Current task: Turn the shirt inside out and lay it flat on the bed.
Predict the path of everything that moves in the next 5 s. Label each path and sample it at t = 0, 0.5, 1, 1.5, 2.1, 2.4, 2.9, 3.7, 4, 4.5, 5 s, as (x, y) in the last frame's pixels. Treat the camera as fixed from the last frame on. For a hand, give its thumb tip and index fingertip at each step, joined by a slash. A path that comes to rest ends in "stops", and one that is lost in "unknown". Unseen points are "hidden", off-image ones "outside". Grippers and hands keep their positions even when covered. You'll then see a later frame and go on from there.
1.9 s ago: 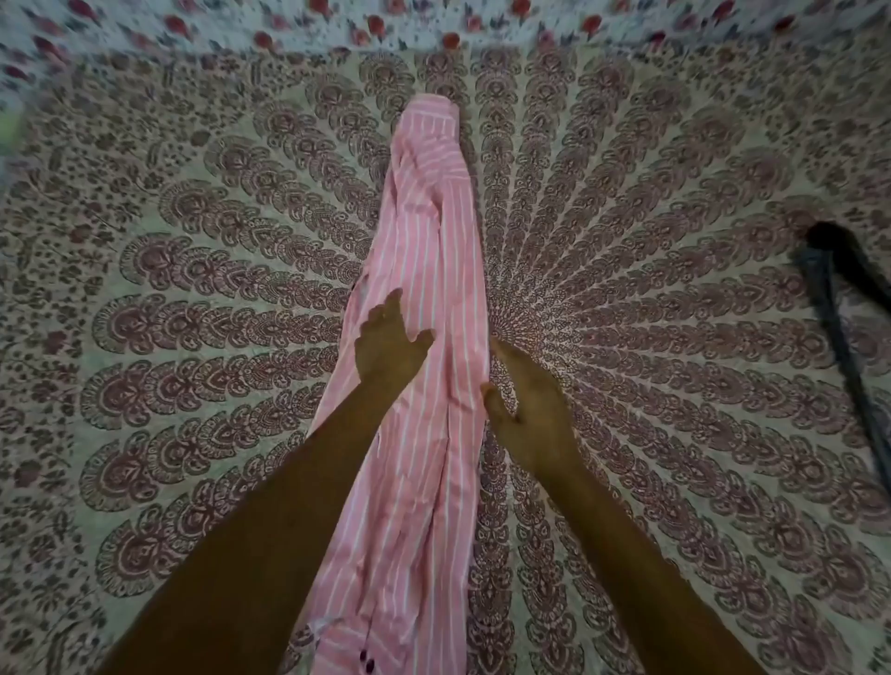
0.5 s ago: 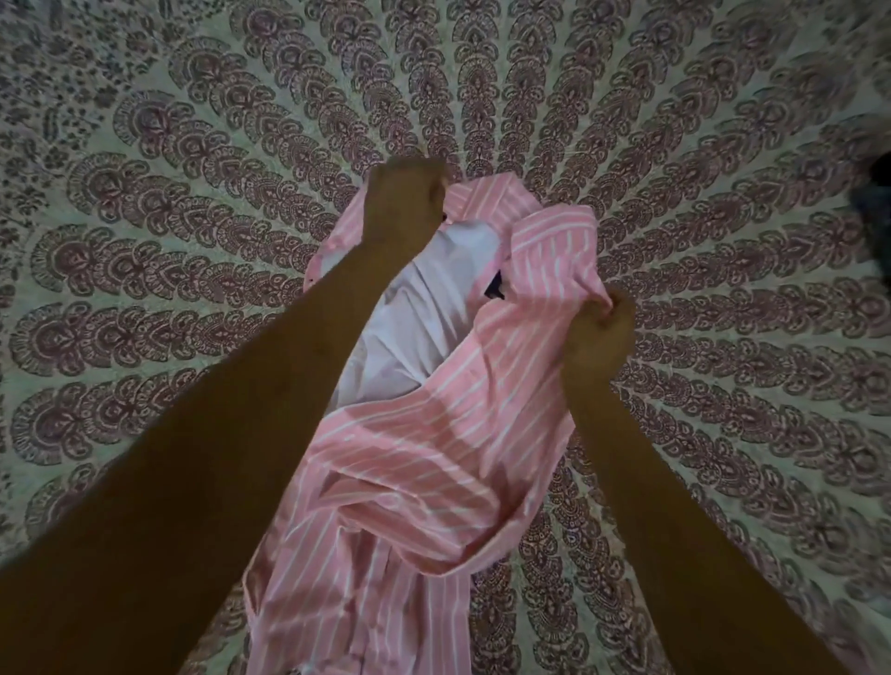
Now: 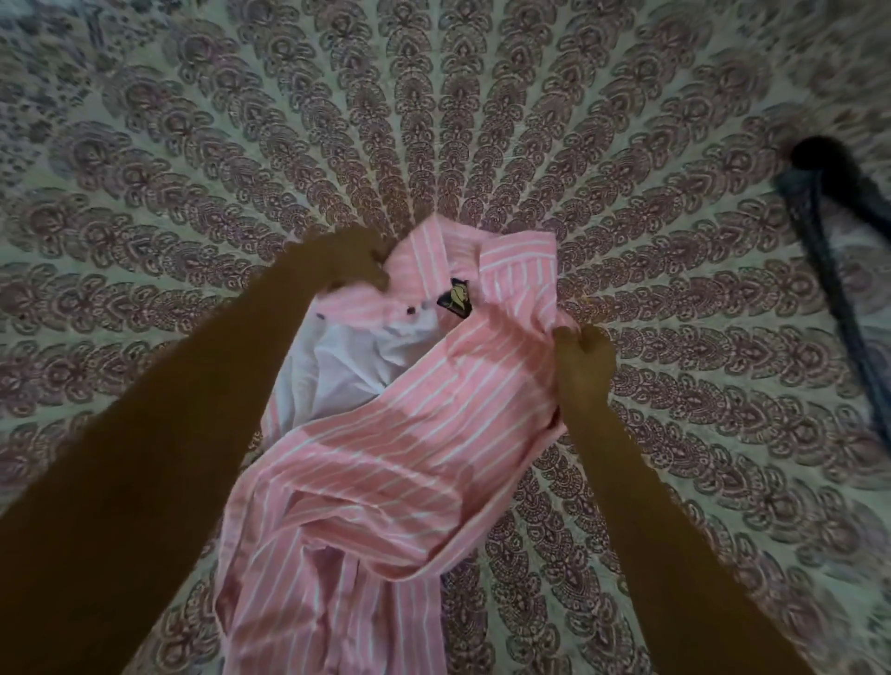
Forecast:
pink striped shirt: (406, 445) (386, 667) hidden hidden hidden hidden hidden hidden hidden outside (472, 348)
left hand: (385, 294)/(390, 282) (305, 276)/(266, 254) unknown
right hand: (559, 335)/(553, 343) (885, 230)/outside unknown

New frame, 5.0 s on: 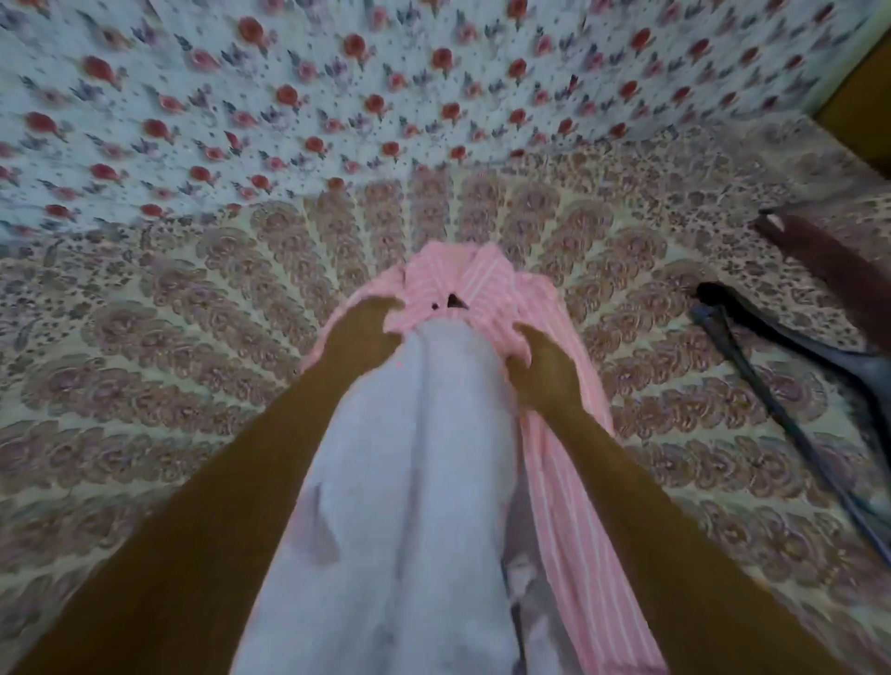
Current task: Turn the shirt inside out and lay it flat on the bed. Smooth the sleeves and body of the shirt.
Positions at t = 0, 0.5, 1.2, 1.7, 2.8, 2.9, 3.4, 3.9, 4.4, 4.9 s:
pink striped shirt: (445, 480) (445, 513) (415, 630) (448, 579) (418, 610) (412, 624) outside outside outside (166, 657)
left hand: (397, 336)/(393, 305) (377, 558)/(380, 520) outside/(209, 668) outside outside outside outside outside outside outside
right hand: (509, 352)/(518, 326) (495, 574)/(497, 532) outside outside outside outside outside outside outside outside

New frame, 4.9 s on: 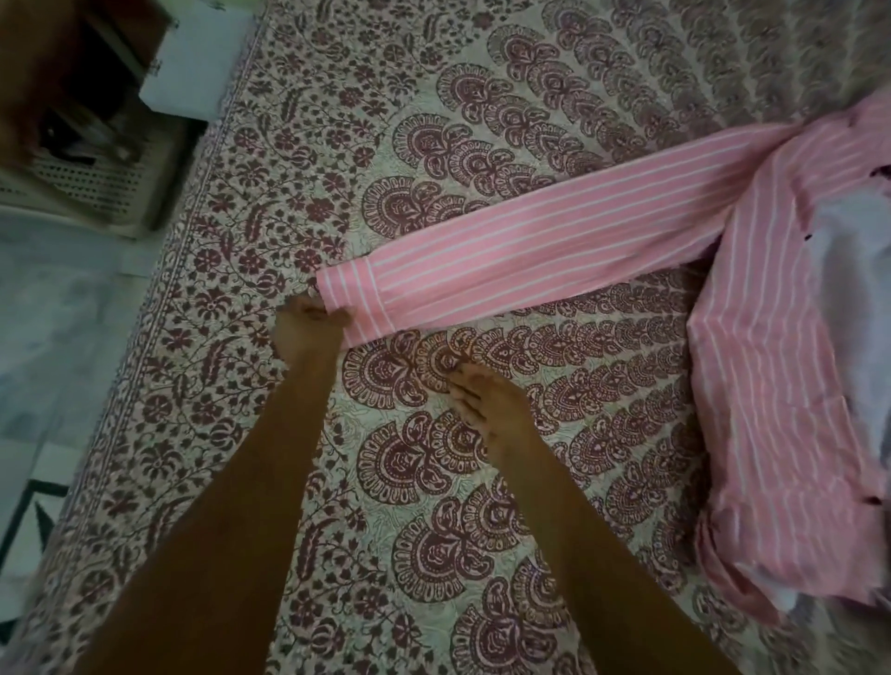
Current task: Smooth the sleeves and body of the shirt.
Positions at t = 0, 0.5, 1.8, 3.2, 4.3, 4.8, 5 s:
pink striped shirt: (800, 348) outside outside outside outside outside outside
left hand: (349, 311)/(328, 309) (543, 420)/(542, 404) (643, 566)/(641, 513) (575, 510)/(582, 472) (522, 562)/(543, 536) (511, 561)/(537, 537) (493, 551)/(508, 540)
right hand: (464, 383)/(456, 372) (673, 466)/(673, 464) (884, 574)/(882, 605) (796, 544)/(775, 529) outside outside outside

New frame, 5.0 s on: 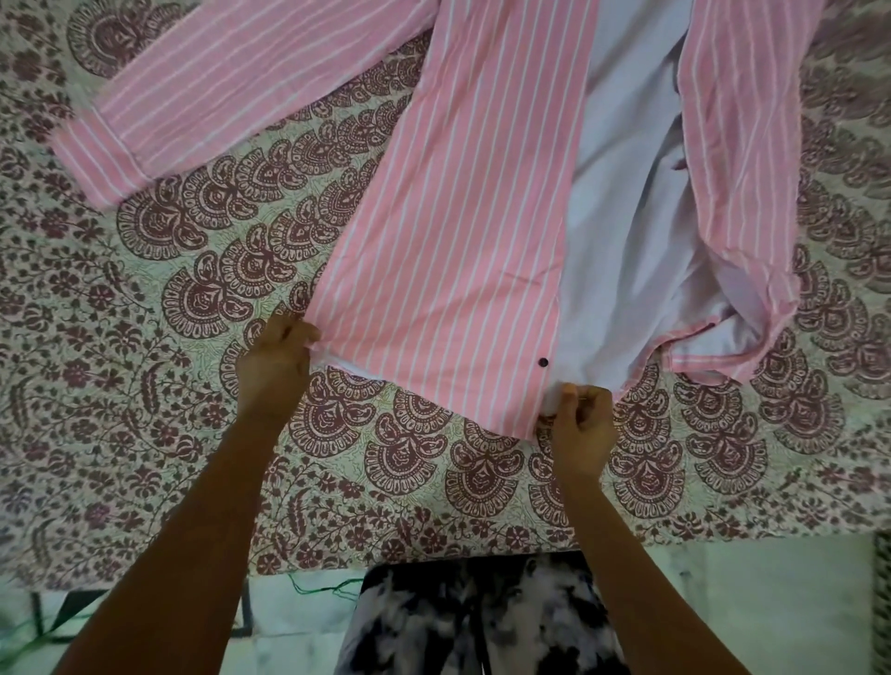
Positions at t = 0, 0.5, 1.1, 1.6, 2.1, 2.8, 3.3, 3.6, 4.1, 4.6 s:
pink striped shirt: (574, 167) (579, 159) (582, 150) (598, 141) (592, 144) (598, 145) (593, 153) (597, 150) (596, 155) (592, 170)
left hand: (297, 350)/(308, 339) (308, 348)/(315, 345) (369, 154)/(376, 131) (409, 128)/(439, 103) (474, 100)/(490, 46) (475, 125)/(485, 52) (469, 152)/(472, 81) (440, 194)/(440, 149) (356, 331)/(363, 322) (337, 347)/(346, 346)
right hand: (571, 386)/(574, 392) (545, 379)/(545, 383) (552, 197)/(548, 211) (681, 130)/(692, 113) (613, 93)/(611, 104) (626, 202)/(630, 204) (574, 347)/(588, 331) (559, 341)/(584, 343) (540, 392)/(541, 368) (546, 425)/(560, 402)

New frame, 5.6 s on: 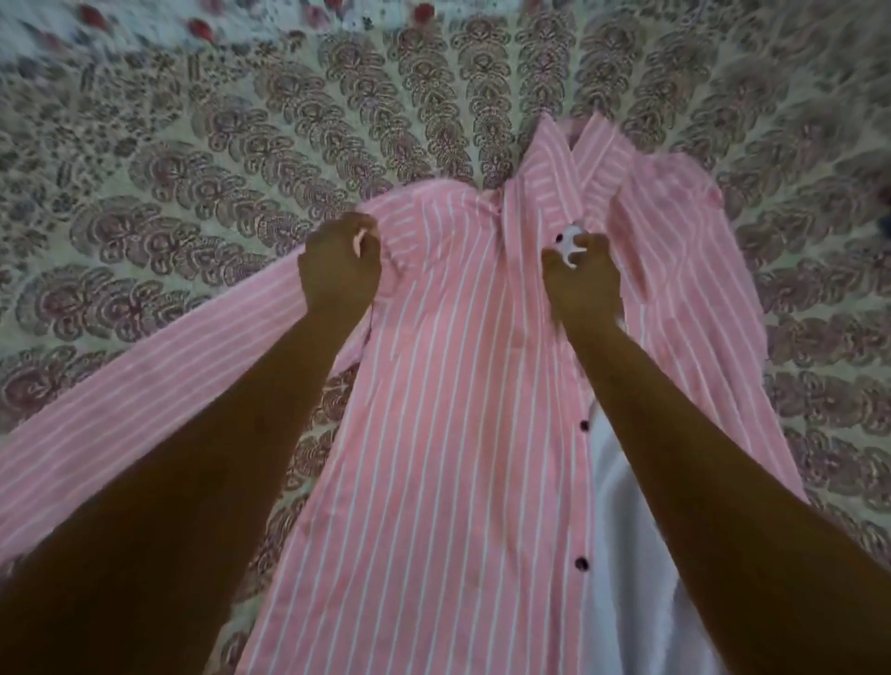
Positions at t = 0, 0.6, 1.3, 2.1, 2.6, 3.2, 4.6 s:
pink striped shirt: (536, 425) (536, 388) (531, 385) (531, 387) (516, 398) (441, 423) (505, 502)
left hand: (366, 229)/(371, 224) (442, 164)/(438, 161) (417, 183)/(432, 180) (283, 228)/(275, 223) (149, 377)/(165, 341) outside (283, 547)/(293, 489)
right hand: (546, 245)/(567, 239) (526, 154)/(541, 164) (614, 14)/(638, 1) (462, 251)/(469, 211) (352, 371)/(329, 333) (313, 353)/(312, 333) (460, 581)/(482, 525)

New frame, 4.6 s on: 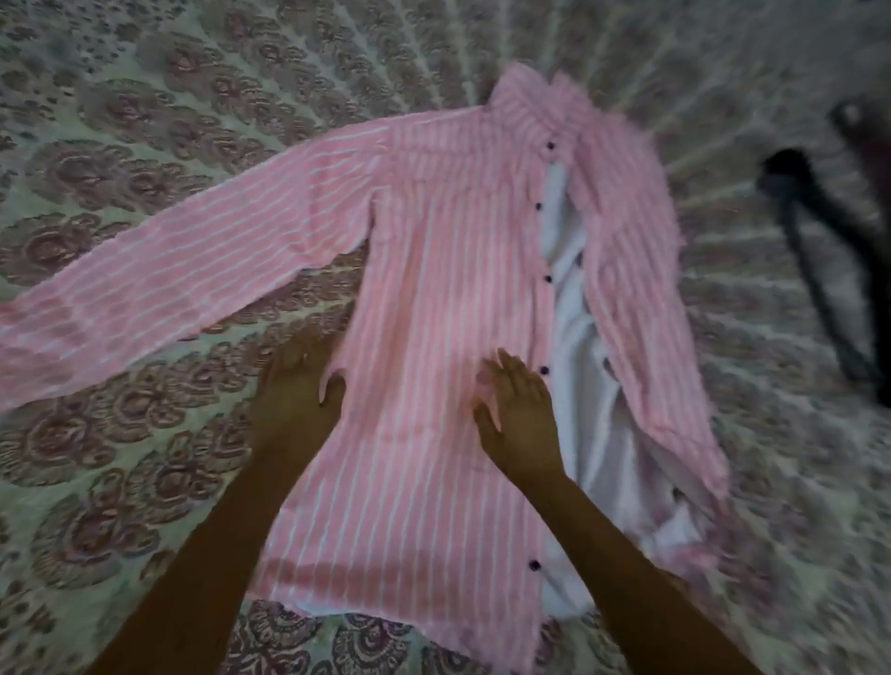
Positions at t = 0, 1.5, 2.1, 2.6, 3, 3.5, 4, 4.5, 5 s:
pink striped shirt: (508, 348) (506, 359) (641, 371) (614, 377) (599, 371) (672, 370) (581, 325) (524, 333) (524, 333)
left hand: (339, 373)/(335, 342) (494, 570)/(449, 554) (677, 465)/(657, 436) (890, 547)/(833, 510) outside (810, 414)/(796, 393) (752, 378)/(747, 363) (741, 402)/(741, 386) (620, 548)/(553, 483)
right hand: (477, 399)/(486, 373) (662, 513)/(664, 502) outside outside outside/(883, 517) outside outside outside (647, 531)/(674, 474)

